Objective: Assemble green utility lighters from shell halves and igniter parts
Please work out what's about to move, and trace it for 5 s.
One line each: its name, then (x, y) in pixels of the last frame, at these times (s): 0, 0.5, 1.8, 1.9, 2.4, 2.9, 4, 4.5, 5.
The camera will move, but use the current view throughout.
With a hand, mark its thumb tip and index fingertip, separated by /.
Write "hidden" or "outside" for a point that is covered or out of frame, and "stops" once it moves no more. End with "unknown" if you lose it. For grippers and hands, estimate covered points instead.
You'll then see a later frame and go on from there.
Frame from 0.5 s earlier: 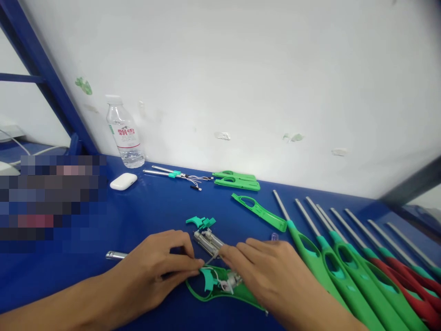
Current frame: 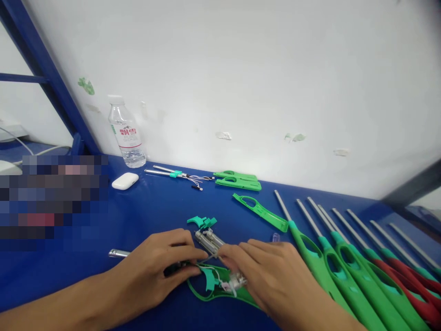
clear fuel tank with white valve: (239, 279) (240, 282) (230, 258) (228, 259) (222, 264) (220, 268) (225, 259) (219, 262) (217, 264)
left hand: (203, 262)/(213, 260) (202, 261)/(210, 262) (197, 250)/(212, 252) (198, 252)/(212, 255) (200, 257)/(214, 258) (201, 264)/(214, 266) (198, 251)/(205, 257) (197, 252)/(203, 263) (198, 255)/(204, 266)
right hand: (244, 261)/(223, 262) (248, 252)/(224, 264) (225, 262)/(221, 265) (223, 261)/(221, 264) (220, 266)/(214, 262) (214, 277)/(214, 276) (221, 264)/(221, 267) (219, 271)/(221, 275) (220, 274)/(216, 270)

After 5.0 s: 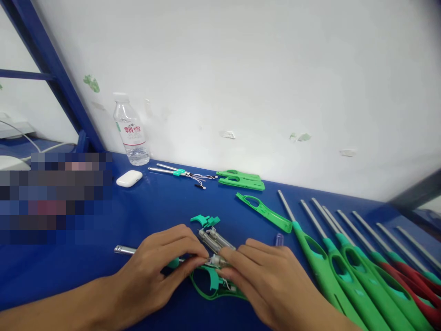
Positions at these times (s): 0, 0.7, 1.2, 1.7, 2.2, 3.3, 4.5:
clear fuel tank with white valve: (221, 262) (238, 259) (248, 269) (243, 275) (236, 275) stops
left hand: (202, 253)/(208, 264) (206, 259)/(223, 254) (198, 260)/(217, 272) (211, 280)/(216, 273) (209, 280)/(217, 275) (200, 278)/(218, 274) (200, 281)/(222, 279)
right hand: (225, 272)/(220, 268) (235, 263)/(234, 268) (241, 276)/(243, 276) (239, 284)/(245, 283) (251, 287)/(246, 289) (249, 286)/(243, 286) (257, 284)/(237, 286)

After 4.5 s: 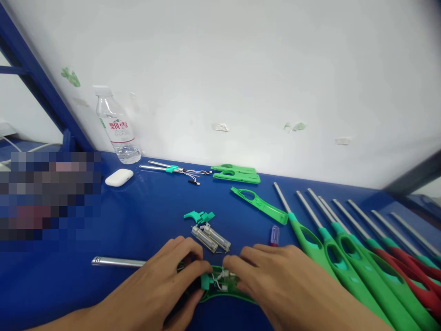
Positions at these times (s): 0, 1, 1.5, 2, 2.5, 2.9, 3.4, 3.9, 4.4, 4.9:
clear fuel tank with white valve: (229, 274) hidden hidden hidden hidden (237, 275) (239, 278) stops
green lighter shell half: (260, 205) (260, 205) (260, 205) (260, 205) (260, 205) (260, 205) (259, 203) (257, 197) (227, 227) (222, 233)
left hand: (193, 279)/(216, 275) (193, 277)/(216, 258) (192, 276)/(216, 258) (199, 274)/(221, 264) (190, 275)/(219, 266) (185, 274)/(216, 268) (182, 243)/(205, 235) (180, 239)/(201, 226) (182, 229)/(199, 210) (181, 229)/(189, 227)
right hand: (252, 278)/(232, 281) (245, 271)/(229, 284) (244, 270)/(230, 285) (247, 268)/(226, 281) (245, 271)/(225, 278) (256, 266)/(230, 264) (267, 212)/(258, 201) (263, 207)/(255, 189) (241, 237)/(223, 211) (238, 246)/(223, 225)

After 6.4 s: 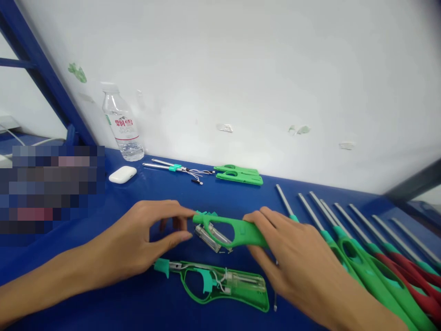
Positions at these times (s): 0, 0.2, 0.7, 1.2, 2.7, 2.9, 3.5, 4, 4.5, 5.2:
green lighter body with metal nozzle and teal trigger: (203, 279) (203, 280) (203, 281) (208, 292) (206, 289) (208, 288) (207, 293) (207, 291) (208, 283) (209, 276)
green lighter shell half: (238, 232) (241, 224) (219, 255) (223, 245) (219, 257) (220, 260) (220, 286) (223, 307) (224, 320) (238, 240)
left hand: (188, 230)/(198, 224) (187, 254)/(197, 253) (192, 259)/(195, 273) (191, 277)/(195, 291) (197, 268)/(192, 284) (198, 272)/(197, 282) (183, 261)/(194, 289) (180, 268)/(192, 291) (190, 255)/(200, 275) (188, 252)/(202, 266)
right hand: (252, 235)/(243, 232) (250, 245)/(243, 247) (227, 283)/(216, 260) (231, 276)/(211, 244) (224, 277)/(213, 263) (224, 281)/(215, 270) (229, 299)/(220, 293) (222, 310)/(221, 295) (216, 290)/(227, 299) (224, 268)/(230, 235)

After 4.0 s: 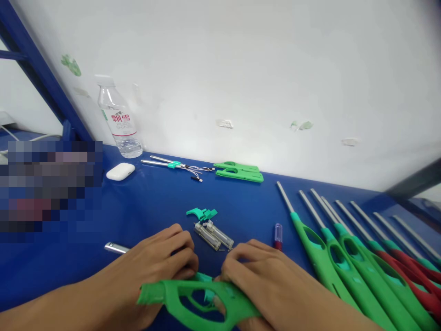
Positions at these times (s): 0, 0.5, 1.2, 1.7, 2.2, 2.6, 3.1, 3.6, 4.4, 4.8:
green lighter body with metal nozzle and teal trigger: (205, 290) (207, 281) (208, 275) stops
green lighter shell half: (222, 305) (223, 319) (237, 238) (224, 271) (225, 274) stops
left hand: (178, 266)/(190, 289) (188, 254)/(199, 273) (186, 251)/(200, 264) (174, 250)/(198, 238) (175, 261)/(208, 253) (177, 261)/(203, 261) (175, 263)/(208, 257) (187, 260)/(205, 263) (190, 262)/(203, 263) (189, 265)/(203, 262)
right hand: (221, 308)/(220, 293) (215, 288)/(226, 297) (223, 266)/(229, 233) (223, 288)/(219, 257) (225, 289)/(229, 262) (223, 294)/(222, 261) (218, 298)/(223, 261) (225, 292)/(230, 273) (221, 290)/(226, 268) (224, 295)/(224, 267)

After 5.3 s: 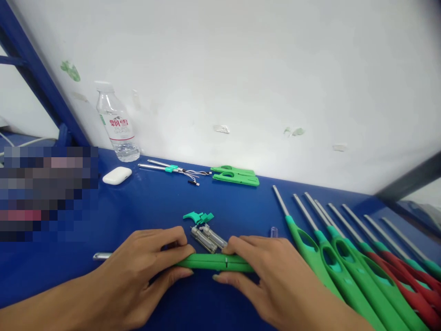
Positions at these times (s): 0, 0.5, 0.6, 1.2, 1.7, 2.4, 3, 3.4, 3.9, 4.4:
green lighter body with metal nozzle and teal trigger: (203, 263) (205, 259) (205, 260) (202, 258) (201, 239) (201, 240) (203, 259) (219, 232) (213, 248) (208, 260)
green lighter shell half: (218, 259) (221, 255) (222, 255) (218, 259) (220, 236) (219, 236) (214, 260) (230, 231) (225, 247) (223, 257)
left hand: (184, 256)/(198, 263) (179, 257)/(201, 244) (181, 264)/(202, 240) (183, 252)/(200, 240) (179, 239)/(194, 228) (178, 240)/(193, 228) (189, 263)/(201, 240) (187, 230)/(195, 215) (177, 240)/(189, 239) (159, 250)/(187, 246)
right hand: (221, 272)/(224, 270) (223, 261)/(235, 279) (222, 255)/(241, 282) (217, 277)/(208, 242) (228, 253)/(222, 230) (232, 250)/(226, 237) (217, 269)/(208, 247) (236, 239)/(228, 228) (227, 258)/(221, 247) (219, 267)/(214, 257)

